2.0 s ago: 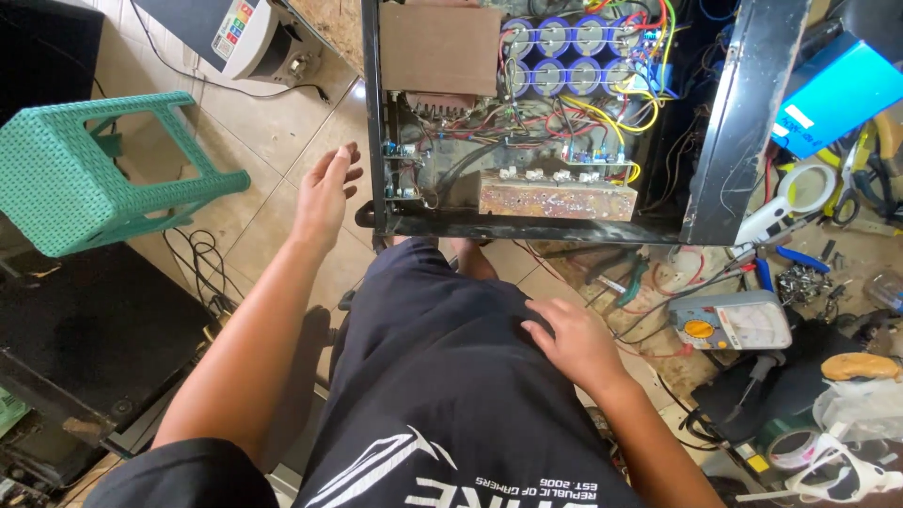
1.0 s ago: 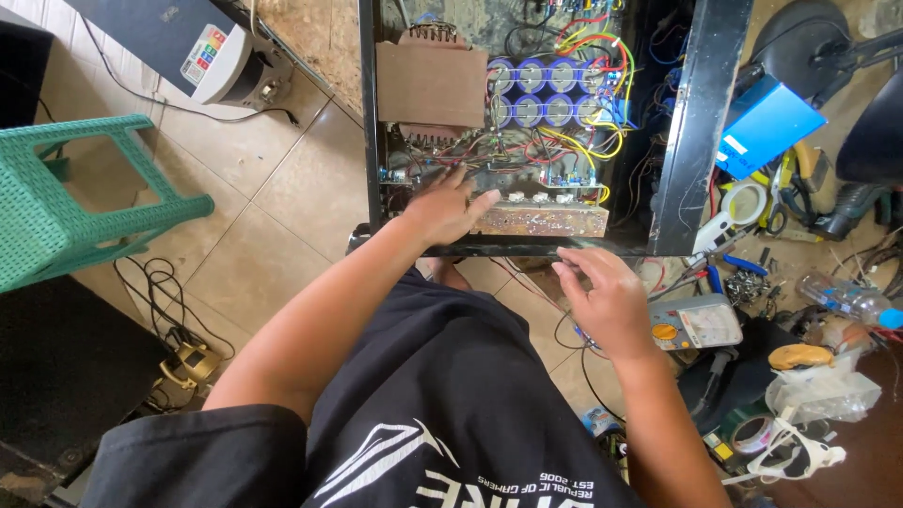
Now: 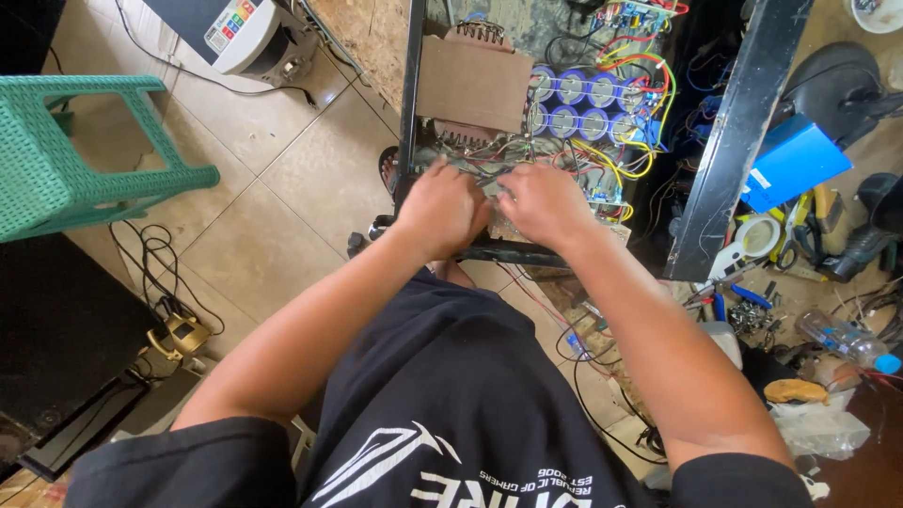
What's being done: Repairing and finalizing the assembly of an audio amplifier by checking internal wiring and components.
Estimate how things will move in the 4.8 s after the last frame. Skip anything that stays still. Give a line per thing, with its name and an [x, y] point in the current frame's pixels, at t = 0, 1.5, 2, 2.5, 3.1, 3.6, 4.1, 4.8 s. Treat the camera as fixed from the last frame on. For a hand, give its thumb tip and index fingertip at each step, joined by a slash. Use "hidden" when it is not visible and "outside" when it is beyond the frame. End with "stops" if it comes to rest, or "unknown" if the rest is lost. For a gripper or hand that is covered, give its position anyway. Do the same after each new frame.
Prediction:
thin white cable tie: hidden hidden hidden hidden hidden hidden [618, 319] [585, 342]
left hand: [490, 206]/[475, 197] [445, 190]/[447, 172] [446, 189]/[442, 180] [445, 181]/[437, 175] [447, 188]/[448, 186] [453, 201]/[447, 196] [441, 180]/[432, 181] [454, 181]/[430, 174]
right hand: [500, 192]/[502, 188] [460, 201]/[479, 179] [463, 198]/[477, 184] [466, 197]/[477, 178] [462, 199]/[464, 175] [561, 200]/[560, 176] [637, 299]/[642, 284] [579, 351]/[587, 339]

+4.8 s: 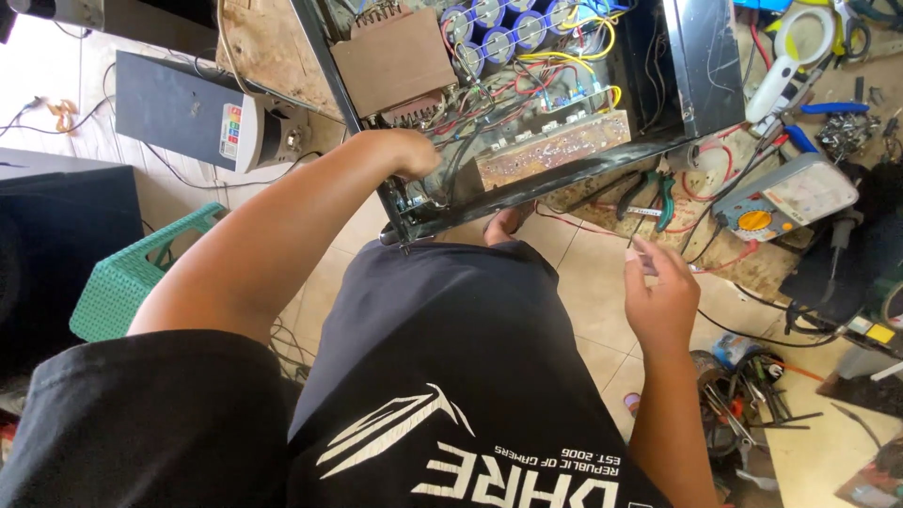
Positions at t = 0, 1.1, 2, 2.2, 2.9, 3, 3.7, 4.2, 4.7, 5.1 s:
thin white cable tie: [635, 246] [675, 267] hidden hidden hidden outside outside [855, 222] [779, 227] [694, 232]
left hand: [439, 156]/[421, 163] [441, 169]/[436, 144] [368, 290]/[373, 294] [375, 274]/[377, 277] [377, 256]/[374, 258] [375, 266]/[374, 268] [362, 256]/[361, 258] [356, 264]/[355, 267] [348, 258]/[348, 261] [394, 223]/[396, 207]
right hand: [632, 258]/[636, 242] [665, 267]/[665, 261] [683, 246]/[683, 228] [733, 245]/[730, 231] outside outside outside outside [891, 250]/[886, 239] [729, 224]/[734, 218]

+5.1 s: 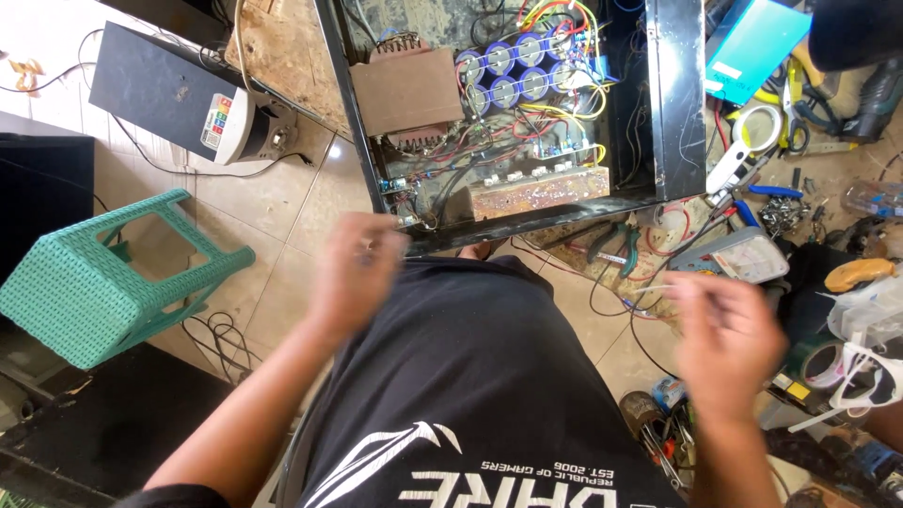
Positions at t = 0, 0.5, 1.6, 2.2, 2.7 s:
thin white cable tie: [653, 288] [466, 230] hidden hidden hidden
left hand: [388, 244]/[393, 230] [477, 244]/[478, 239] [436, 191]/[426, 197] [461, 180]/[427, 183] [474, 155]/[429, 172]
right hand: [683, 285]/[687, 281] [482, 237]/[481, 231] [457, 218]/[457, 223] [456, 211]/[453, 215] [440, 215]/[436, 218]

